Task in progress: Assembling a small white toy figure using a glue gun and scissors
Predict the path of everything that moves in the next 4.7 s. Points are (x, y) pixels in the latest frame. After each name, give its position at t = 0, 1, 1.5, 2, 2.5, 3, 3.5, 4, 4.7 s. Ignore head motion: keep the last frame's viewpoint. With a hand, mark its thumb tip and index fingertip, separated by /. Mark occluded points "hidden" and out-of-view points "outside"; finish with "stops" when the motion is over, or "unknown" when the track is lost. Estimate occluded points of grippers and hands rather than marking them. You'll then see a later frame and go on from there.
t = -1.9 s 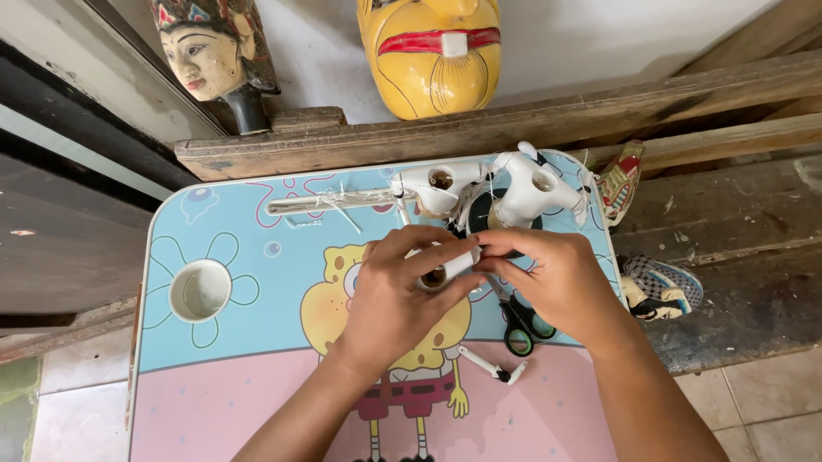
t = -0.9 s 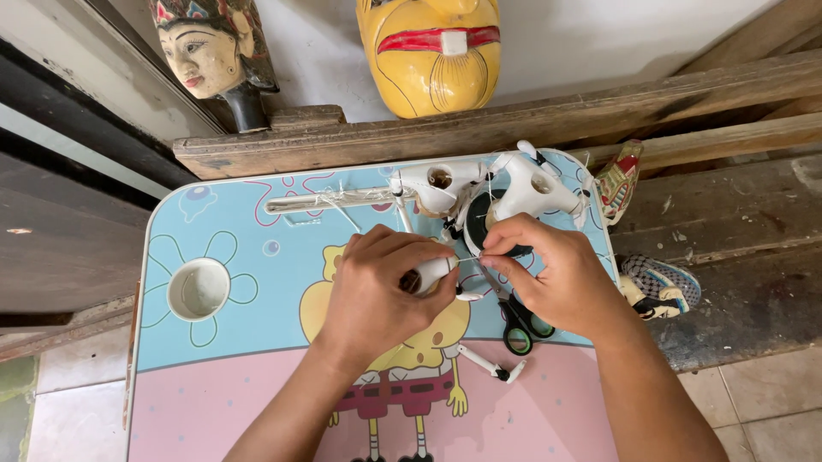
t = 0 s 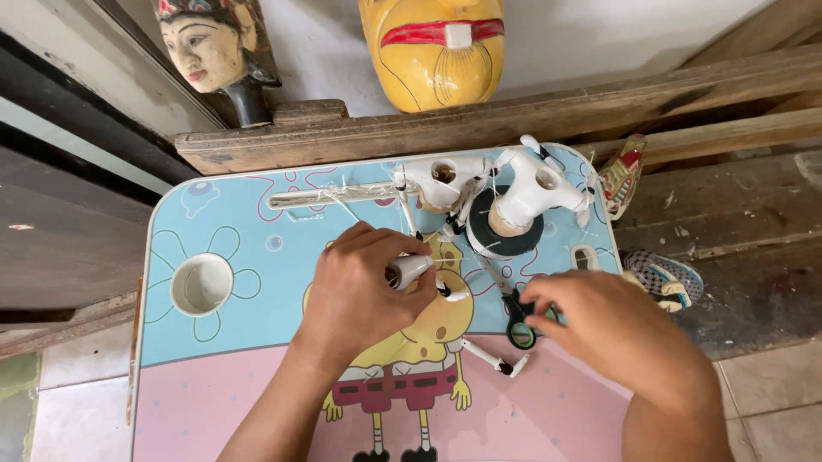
white puppet torso with jointed arm: (406, 272) (402, 278) (403, 284) (404, 286) (406, 289) stops
black and green scissors: (514, 305) (531, 317) (548, 304) (545, 293) (538, 283) stops
thin white string: (444, 261) (446, 268) (446, 272) (447, 273) (445, 276) (447, 281) stops
left hand: (427, 268)/(422, 255) (422, 277)/(417, 264) (420, 283)/(415, 273) (423, 285)/(417, 275) (426, 288)/(419, 276) (427, 291)/(422, 279) stops
right hand: (528, 326)/(527, 312) (557, 341)/(557, 334) (579, 325)/(569, 334) (543, 301)/(568, 326) (540, 289)/(543, 317) (541, 288)/(553, 313) (540, 284)/(548, 313) (540, 284)/(550, 311) (533, 281)/(546, 311)

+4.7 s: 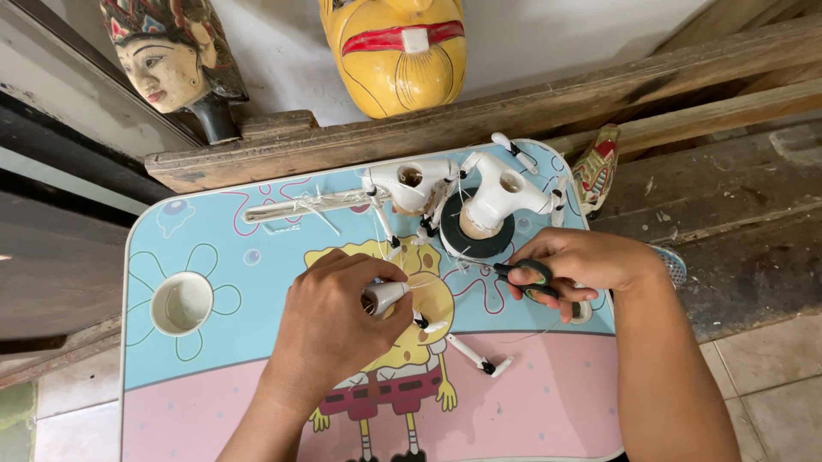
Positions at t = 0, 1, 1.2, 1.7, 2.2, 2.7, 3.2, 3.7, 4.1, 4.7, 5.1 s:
black and green scissors: (510, 272) (514, 273) (511, 271) (509, 270) (507, 269) (506, 269) (506, 281) (482, 298) (471, 304) (466, 303) (461, 326)
thin white string: (421, 285) (420, 289) (421, 289) (422, 289) (423, 290) (423, 291) (420, 291) (429, 279) (429, 274) (424, 269) (416, 260)
left hand: (405, 295)/(398, 283) (403, 299)/(396, 287) (404, 298)/(396, 288) (405, 301)/(398, 289) (406, 300)/(399, 288) (408, 301)/(401, 288) (406, 300)/(398, 288) (396, 298)/(401, 279) (399, 291)/(402, 272) (399, 279)/(396, 264) (398, 273)/(396, 259)
right hand: (506, 275)/(522, 303) (515, 273)/(526, 304) (514, 272)/(522, 300) (509, 269)/(521, 298) (507, 268)/(523, 296) (504, 270)/(519, 297) (505, 297)/(503, 308) (492, 318)/(493, 293) (487, 322)/(497, 311) (488, 320)/(486, 298) (439, 258)/(426, 235)

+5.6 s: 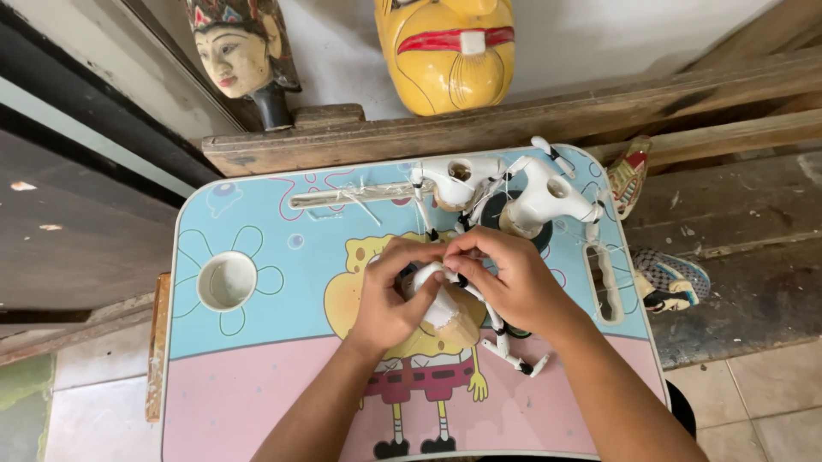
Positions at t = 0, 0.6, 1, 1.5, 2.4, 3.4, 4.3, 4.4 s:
thin white string: (446, 262) (436, 258) (436, 254) (432, 248) (434, 244) (449, 252) (454, 258) (453, 259)
left hand: (443, 273)/(445, 247) (434, 267)/(436, 252) (431, 263)/(433, 260) (428, 261)/(428, 261) (423, 257)/(425, 256) (421, 249)/(420, 254) (437, 265)/(439, 254) (439, 267)/(440, 256)
right hand: (447, 261)/(439, 253) (435, 258)/(432, 253) (447, 243)/(441, 241) (436, 261)/(429, 255) (436, 255)/(433, 252) stops

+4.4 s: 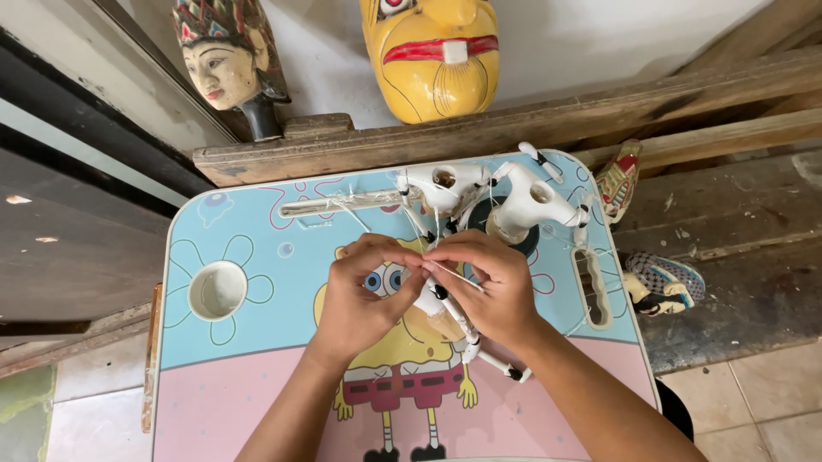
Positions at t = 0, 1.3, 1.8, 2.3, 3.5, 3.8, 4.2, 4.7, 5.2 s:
white puppet torso with jointed arm: (432, 298) (428, 298) (429, 300) (425, 289) (424, 295) (426, 286) stops
thin white string: (438, 266) (429, 265) (417, 265) (423, 252) (421, 249) (422, 255) (420, 250) (430, 248) (430, 249)
left hand: (425, 274)/(425, 263) (414, 270)/(407, 266) (414, 269)/(409, 260) (410, 262)/(400, 251) (411, 261)/(416, 254) (409, 259)/(414, 253) (412, 257)/(417, 254) (400, 252)/(407, 255) (405, 247)/(412, 245)
right hand: (428, 262)/(426, 259) (435, 274)/(437, 244) (428, 272)/(419, 259) (444, 249)/(436, 241) (440, 271)/(417, 277) (444, 265)/(436, 265) (437, 261)/(431, 251) (451, 239)/(441, 234) (448, 238)/(441, 236)

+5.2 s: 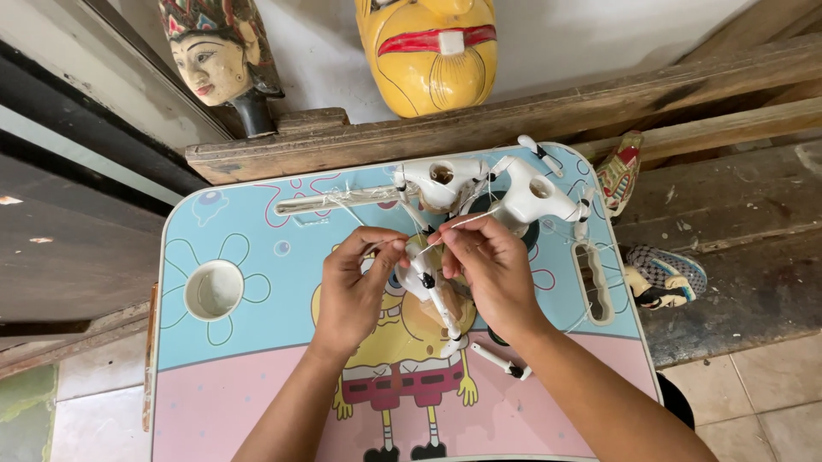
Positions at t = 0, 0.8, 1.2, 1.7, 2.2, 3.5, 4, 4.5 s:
white puppet torso with jointed arm: (420, 281) (430, 298) (429, 291) stops
left hand: (402, 244)/(409, 242) (433, 266)/(435, 263) (422, 254)/(424, 250) (413, 259)/(422, 246) (407, 258)/(418, 273) (409, 259)/(416, 271) (409, 260)/(418, 269) (415, 267)/(420, 277)
right hand: (446, 234)/(439, 233) (433, 250)/(427, 246) (425, 261)/(432, 220) (432, 271)/(426, 233) (431, 255)/(417, 248) (439, 248)/(429, 240) (432, 256)/(426, 248) (448, 240)/(437, 237)

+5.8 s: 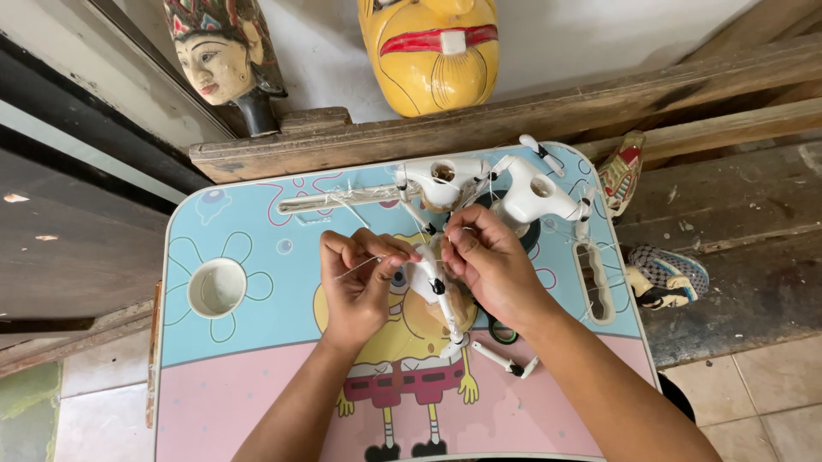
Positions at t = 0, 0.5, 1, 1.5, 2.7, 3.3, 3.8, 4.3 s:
left hand: (398, 255)/(357, 266) (407, 248)/(355, 210) (440, 271)/(386, 216) (428, 259)/(398, 232) (421, 261)/(387, 221) (416, 261)/(411, 262) (417, 255)/(400, 257) (419, 254)/(410, 264)
right hand: (454, 230)/(452, 231) (449, 233)/(444, 232) (443, 245)/(434, 245) (439, 259)/(427, 241) (432, 265)/(422, 242) (433, 259)/(423, 249) (428, 258)/(422, 250) (429, 263)/(426, 258)

